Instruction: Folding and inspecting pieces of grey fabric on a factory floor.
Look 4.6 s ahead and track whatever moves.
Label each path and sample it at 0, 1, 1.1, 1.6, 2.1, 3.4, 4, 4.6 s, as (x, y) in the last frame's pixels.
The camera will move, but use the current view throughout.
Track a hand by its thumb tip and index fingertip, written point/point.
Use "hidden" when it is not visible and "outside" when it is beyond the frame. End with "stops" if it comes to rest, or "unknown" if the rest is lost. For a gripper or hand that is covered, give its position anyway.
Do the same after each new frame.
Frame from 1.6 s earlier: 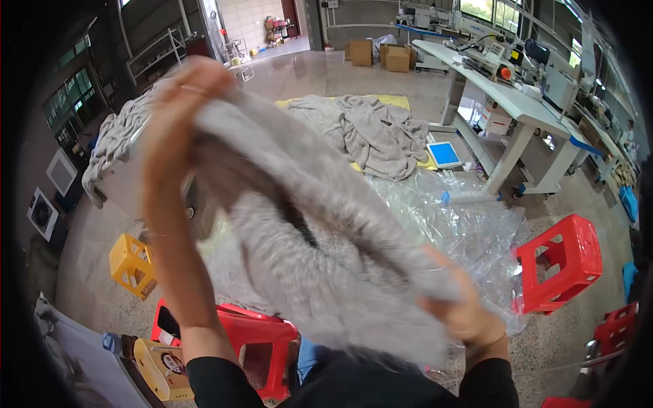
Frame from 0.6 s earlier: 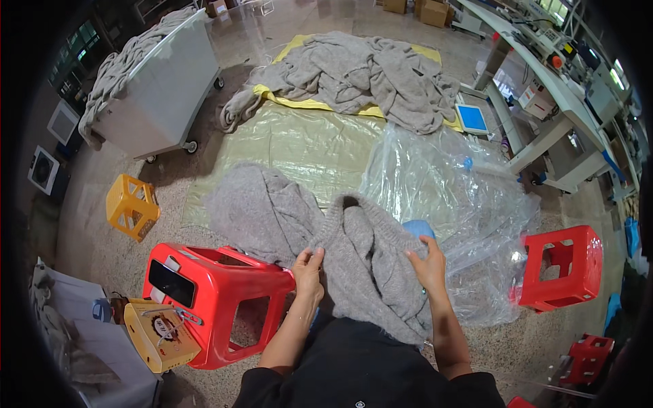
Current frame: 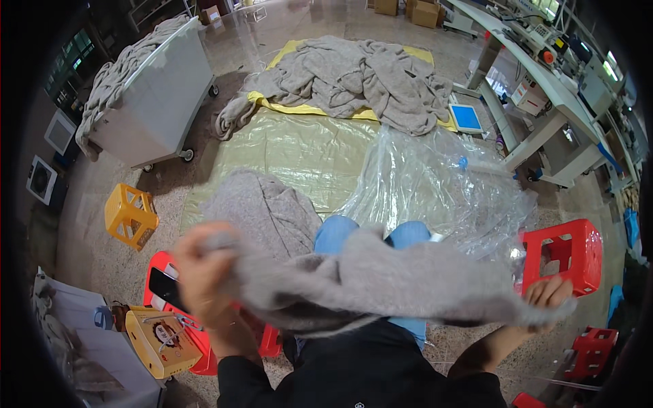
grey knit garment: (377, 280) (378, 273) (379, 277) (375, 267) (372, 270) (369, 264) (361, 275) (364, 271)
left hand: (237, 259)/(231, 244) (334, 268)/(332, 262) (326, 261)/(325, 256) (327, 270)/(326, 263) (335, 266)/(335, 259) (338, 281)/(340, 276) (334, 274)/(335, 275) (351, 293)/(349, 286)
right hand: (559, 295)/(547, 272) (340, 307)/(336, 300) (325, 327)/(318, 320) (343, 294)/(338, 280) (359, 305)/(346, 293) (354, 284)/(355, 277) (387, 260)/(387, 250) (354, 269)/(358, 266)

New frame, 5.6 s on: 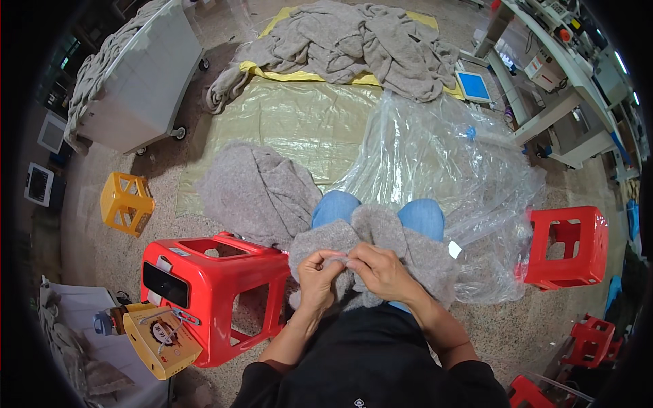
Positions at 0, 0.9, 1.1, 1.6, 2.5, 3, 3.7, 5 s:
grey knit garment: (371, 253) (365, 260) (365, 256) (375, 251) (371, 248) (359, 263) (368, 253) (369, 262)
left hand: (343, 263)/(341, 255) (314, 253)/(317, 250) (329, 259)/(330, 258) (350, 275)/(346, 267) (351, 275)/(351, 265) (331, 259)/(332, 253) (349, 260)/(341, 251) (304, 249)/(312, 244)
right hand: (353, 263)/(356, 259) (404, 265)/(403, 254) (405, 274)/(398, 262) (374, 281)/(363, 274) (373, 277)/(367, 264) (373, 250)/(368, 236) (352, 253)/(353, 250) (413, 260)/(415, 249)

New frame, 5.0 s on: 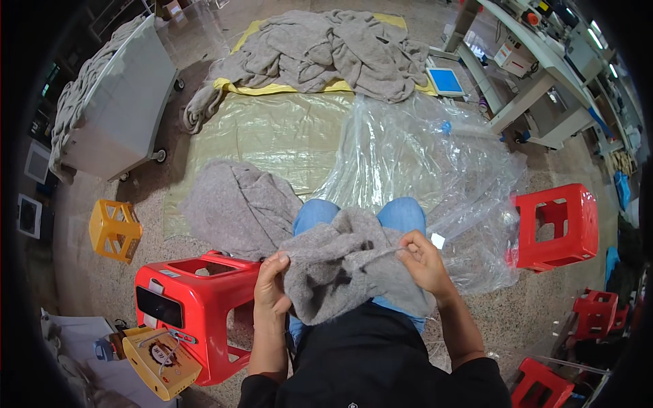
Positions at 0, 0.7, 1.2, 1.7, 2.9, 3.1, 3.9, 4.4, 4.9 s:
grey knit garment: (352, 265) (352, 253) (351, 249) (350, 251) (347, 262) (343, 264) (350, 254) (358, 250) (351, 262)
left hand: (286, 259)/(294, 253) (326, 267)/(329, 268) (330, 275)/(325, 267) (326, 268)/(326, 265) (322, 277)/(321, 267) (301, 265)/(303, 262) (326, 264)/(323, 257) (306, 255)/(305, 250) (282, 262)/(294, 252)
right hand: (396, 259)/(397, 248) (354, 286)/(350, 284) (353, 278)/(342, 273) (350, 282)/(340, 277) (377, 254)/(369, 243) (383, 245)/(374, 231) (334, 256)/(338, 256) (331, 274)/(332, 270) (410, 258)/(404, 248)

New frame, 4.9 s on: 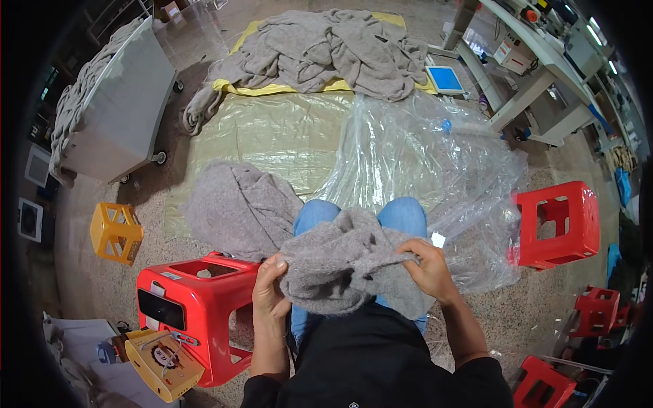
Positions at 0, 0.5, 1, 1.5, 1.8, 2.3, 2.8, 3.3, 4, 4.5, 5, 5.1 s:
grey knit garment: (352, 263) (355, 256) (354, 255) (352, 253) (351, 252) (350, 250) (351, 251) (353, 264) outside hidden hidden hidden
grey knit garment: (243, 208) (243, 208) (243, 208) (243, 208) (243, 208) (243, 208) (243, 208) (243, 208) (243, 208) (244, 204) (225, 196) (219, 198)
left hand: (283, 264)/(294, 254) (322, 266)/(325, 265) (326, 270)/(329, 269) (321, 267)/(325, 266) (325, 270)/(325, 267) (331, 279)/(326, 272) (322, 271)/(324, 268) (317, 293)/(320, 280) (292, 257)/(293, 256) (286, 254)/(283, 253) (239, 210)/(238, 206) (218, 200)/(218, 194)
right hand: (411, 258)/(405, 248) (361, 297)/(350, 289) (353, 288)/(343, 279) (351, 285)/(339, 277) (350, 280)/(341, 273) (354, 281)/(340, 271) (348, 279)/(345, 270) (387, 297)/(354, 285) (380, 61)/(374, 48) (390, 233)/(388, 220) (371, 223)/(367, 208) (339, 223)/(336, 200)

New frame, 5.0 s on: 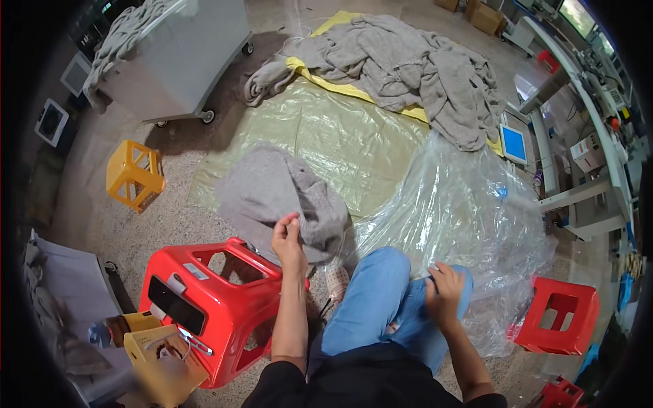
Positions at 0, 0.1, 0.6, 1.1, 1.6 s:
grey knit garment: (283, 202) (282, 208) (273, 221) (413, 336) (401, 319)
left hand: (294, 222)/(294, 217) (284, 214)/(284, 206) unknown
right hand: (426, 284)/(429, 270) (400, 277)/(407, 255) (485, 272)/(501, 235) (490, 312)/(497, 305) (473, 328)/(476, 321)

